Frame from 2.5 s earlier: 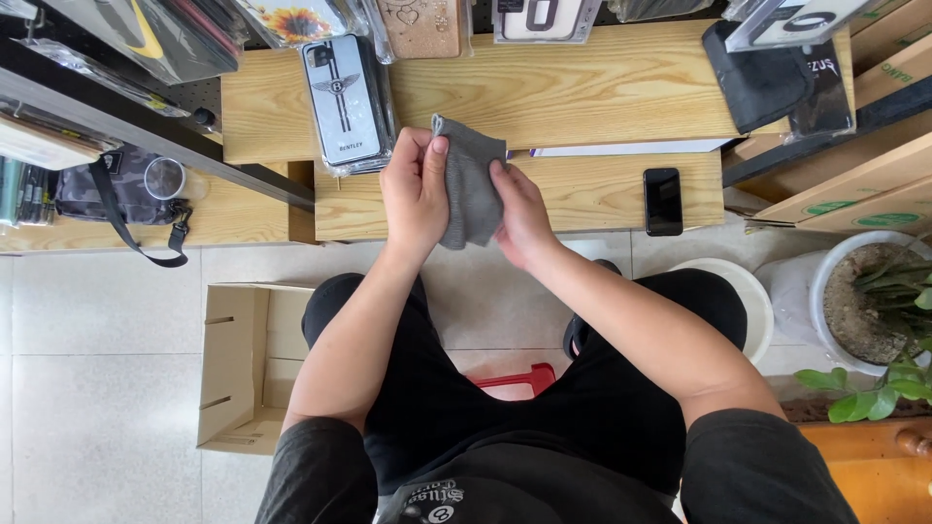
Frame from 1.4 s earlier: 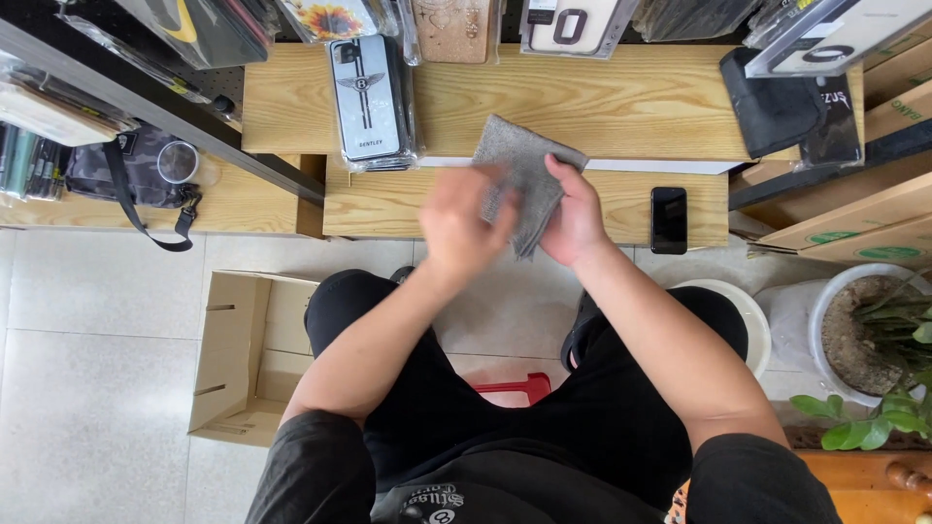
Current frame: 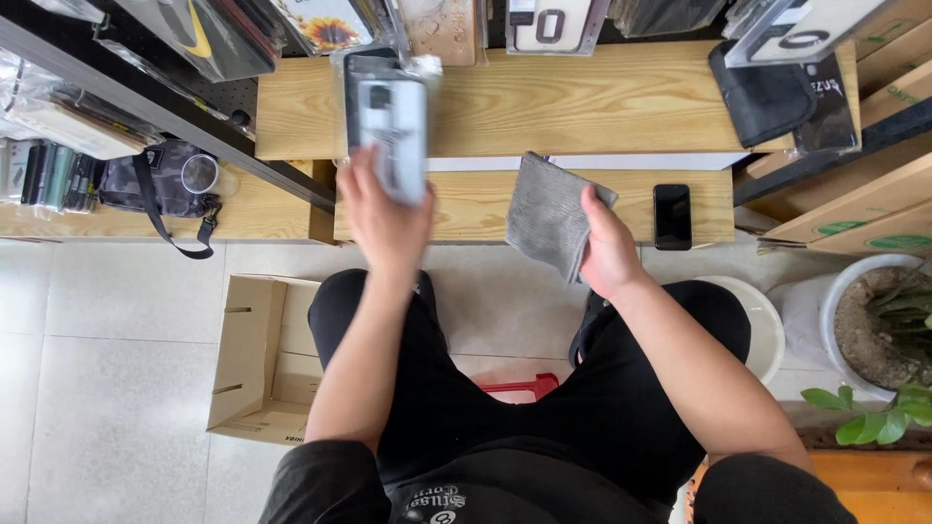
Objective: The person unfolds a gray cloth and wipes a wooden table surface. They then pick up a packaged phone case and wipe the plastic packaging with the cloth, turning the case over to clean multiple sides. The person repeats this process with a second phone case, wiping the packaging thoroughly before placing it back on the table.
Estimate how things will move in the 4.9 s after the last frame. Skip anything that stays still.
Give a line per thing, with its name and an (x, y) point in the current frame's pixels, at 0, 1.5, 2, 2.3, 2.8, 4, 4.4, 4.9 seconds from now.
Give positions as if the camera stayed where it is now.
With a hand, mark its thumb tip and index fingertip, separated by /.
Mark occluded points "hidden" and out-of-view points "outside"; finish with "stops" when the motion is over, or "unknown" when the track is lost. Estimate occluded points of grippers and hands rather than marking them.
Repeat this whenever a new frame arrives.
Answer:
gray cleaning cloth: (555, 214) (484, 238) (504, 205) (474, 251) (520, 200) (539, 208) (485, 274) (530, 209)
light blue Bentley phone case in clear plastic: (393, 138) (482, 176) (504, 203) (468, 179) (509, 226) (490, 221) (458, 203) (518, 267)
left hand: (427, 193)/(376, 147) (426, 190)/(483, 161) (459, 211)/(509, 188) (439, 190)/(451, 149) (506, 224)/(510, 182) (505, 225)/(486, 166) (448, 196)/(440, 154) (511, 249)/(528, 210)
right hand: (585, 188)/(548, 180) (466, 295)/(458, 240) (482, 259)/(478, 203) (468, 301)/(447, 257) (532, 237)/(511, 167) (565, 218)/(530, 162) (495, 297)/(471, 239) (542, 241)/(519, 171)

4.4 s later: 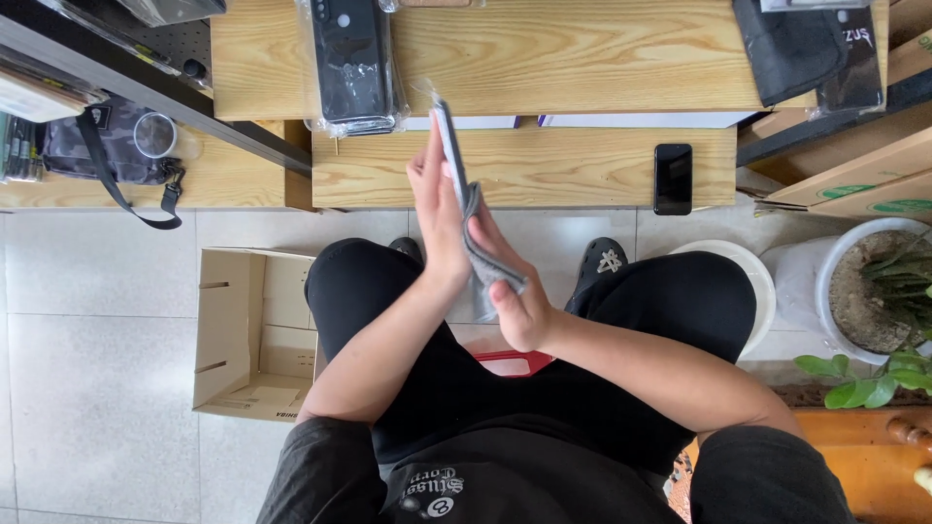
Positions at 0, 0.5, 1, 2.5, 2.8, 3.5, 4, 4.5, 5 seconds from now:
gray cleaning cloth: (488, 258) (541, 185) (476, 243) (559, 167) (571, 188) (585, 153) (504, 196) (502, 241) (547, 216)
light blue Bentley phone case in clear plastic: (457, 178) (525, 248) (471, 175) (508, 211) (477, 176) (532, 220) (498, 182) (396, 132) (467, 156)
left hand: (442, 166)/(432, 115) (513, 225)/(532, 180) (411, 149)/(495, 135) (489, 213)/(508, 180) (456, 178)/(461, 123) (509, 212)/(522, 166) (444, 173)/(497, 151) (357, 136)/(340, 99) (496, 189)/(499, 181)
right hand: (499, 284)/(470, 217) (554, 222)/(528, 138) (455, 295)/(439, 242) (569, 195)/(561, 132) (610, 188)/(561, 130) (603, 168)/(589, 116) (471, 257)/(455, 192) (528, 219)/(491, 194) (559, 189)/(537, 175)

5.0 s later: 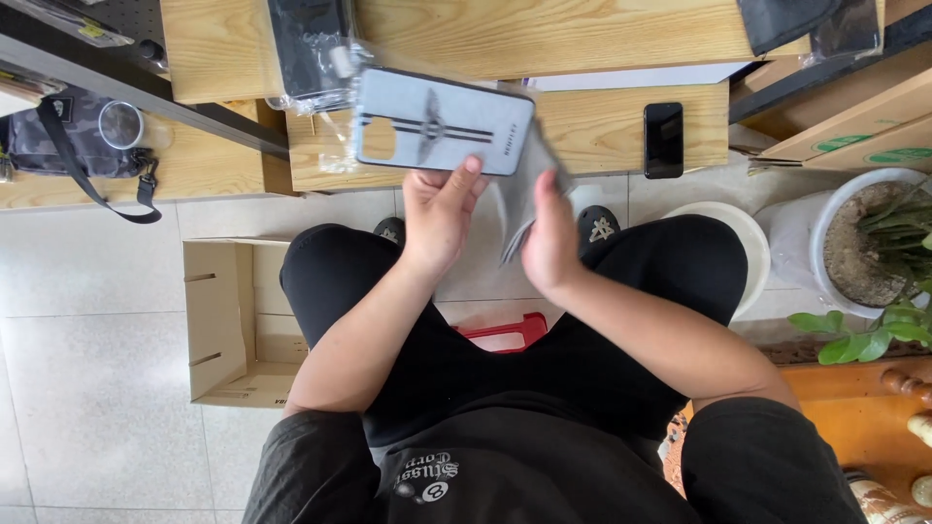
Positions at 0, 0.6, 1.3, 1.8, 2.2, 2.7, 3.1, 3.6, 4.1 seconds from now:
gray cleaning cloth: (527, 185) (496, 205) (516, 185) (537, 175) (550, 156) (557, 149) (570, 155) (573, 154) (546, 176)
light blue Bentley phone case in clear plastic: (441, 125) (401, 117) (394, 122) (410, 119) (451, 141) (448, 139) (458, 129) (457, 130) (439, 116)
left hand: (474, 160)/(477, 150) (441, 152)/(437, 149) (393, 146)/(407, 112) (417, 146)/(421, 123) (492, 167)/(492, 168) (492, 166)/(492, 174) (496, 197)/(502, 168) (506, 200)/(507, 178) (455, 156)/(450, 131)
right hand: (537, 155)/(515, 142) (530, 175)/(506, 179) (559, 143)/(535, 143) (588, 151)/(566, 143) (577, 155)/(534, 123) (583, 139)/(541, 104) (547, 129)/(556, 103) (549, 137)/(562, 107) (517, 149)/(531, 124)

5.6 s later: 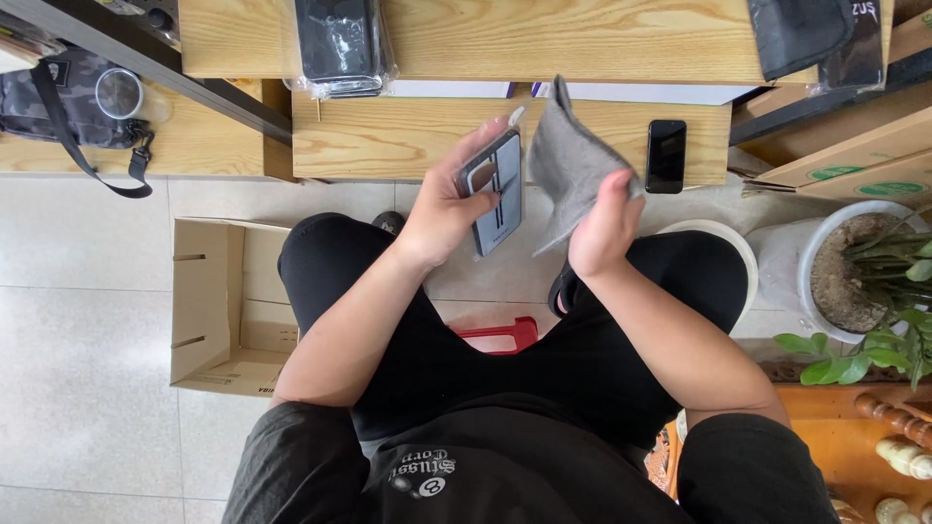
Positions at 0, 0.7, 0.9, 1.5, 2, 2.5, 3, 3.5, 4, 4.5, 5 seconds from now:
gray cleaning cloth: (572, 164) (511, 180) (511, 199) (512, 193) (570, 158) (513, 171) (510, 228) (530, 177) (518, 190) (580, 158) (513, 203)
light blue Bentley phone case in clear plastic: (494, 192) (494, 217) (493, 222) (489, 236) (503, 225) (497, 219) (503, 178) (510, 215) (512, 202) (513, 203) (515, 195)
left hand: (497, 200)/(501, 123) (513, 224)/(526, 189) (511, 232)/(527, 202) (502, 247)/(522, 188) (497, 225)/(513, 143) (509, 203)/(512, 123) (514, 198)/(506, 114) (516, 195)/(520, 128) (517, 194)/(519, 125) (514, 198)/(510, 122) (526, 208)/(499, 120)
right hand: (610, 175)/(601, 160) (512, 238)/(491, 173) (487, 278)/(454, 217) (505, 266)/(467, 214) (618, 155)/(606, 131) (509, 226)/(502, 156) (557, 255)/(508, 209) (538, 219)/(513, 168) (517, 238)/(495, 188) (609, 162)/(586, 147) (515, 248)/(483, 203)

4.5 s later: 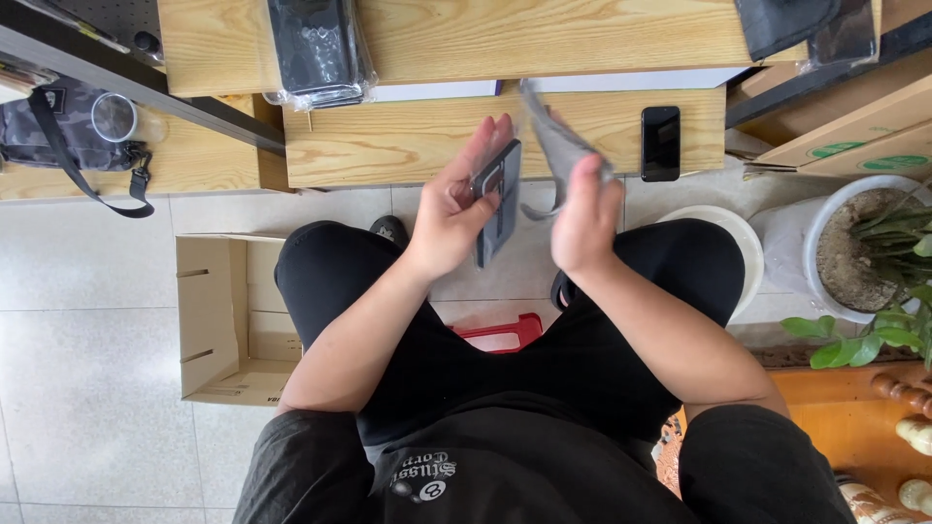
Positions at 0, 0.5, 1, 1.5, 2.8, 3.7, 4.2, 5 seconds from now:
gray cleaning cloth: (561, 151) (489, 203) (505, 155) (547, 138) (481, 163) (531, 185) (460, 200) (469, 198)
light blue Bentley phone case in clear plastic: (497, 201) (497, 193) (498, 214) (495, 220) (484, 217) (443, 134) (432, 130) (460, 146)
left hand: (497, 196)/(486, 120) (510, 206)/(475, 119) (496, 207)/(482, 127) (497, 209)/(491, 148) (416, 153)/(475, 128) (395, 126)/(384, 78) (385, 131)/(415, 84) (409, 148)/(477, 118)
right hand: (588, 154)/(566, 139) (494, 247)/(460, 204) (513, 174)/(508, 126) (540, 190)/(515, 135) (450, 232)/(440, 166) (526, 157)/(513, 141) (467, 261)/(440, 207) (443, 255)/(443, 185)

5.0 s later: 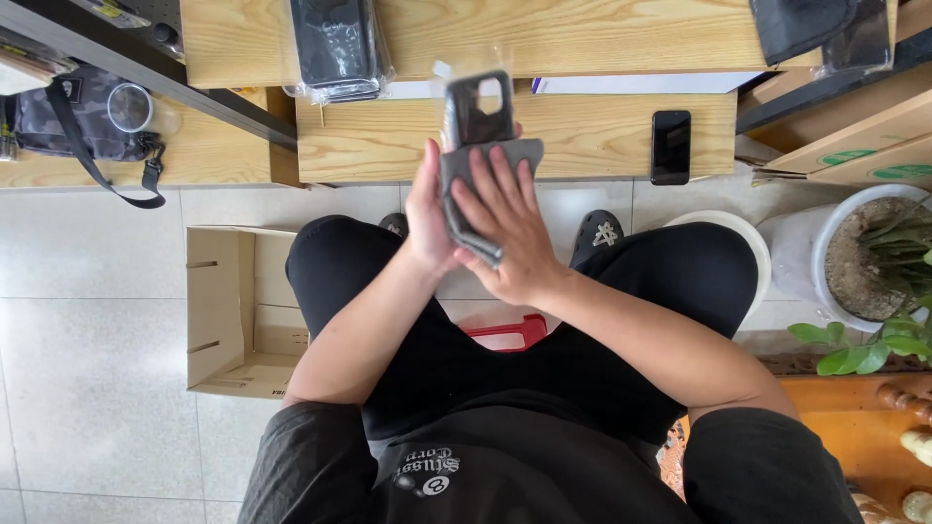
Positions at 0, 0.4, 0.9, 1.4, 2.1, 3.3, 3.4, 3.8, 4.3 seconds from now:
gray cleaning cloth: (485, 194) (542, 131) (472, 216) (525, 144) (473, 199) (483, 195) (496, 174) (562, 122) (490, 184)
light blue Bentley phone case in clear plastic: (479, 141) (533, 218) (460, 129) (506, 202) (417, 127) (439, 133) (459, 145) (505, 182) (490, 155)
left hand: (429, 142)/(497, 114) (529, 205)/(546, 161) (420, 116)/(468, 91) (496, 178)/(529, 141) (385, 104)/(404, 74) (404, 105)/(428, 69) (429, 119)/(454, 85) (479, 167)/(514, 131) (453, 159)/(495, 128)
right hand: (457, 249)/(460, 180) (539, 147)/(551, 78) (455, 274)/(444, 205) (501, 178)/(515, 109) (473, 232)/(478, 174) (483, 223)/(484, 165) (493, 208)/(494, 145) (576, 136)/(564, 92) (468, 230)/(470, 153)

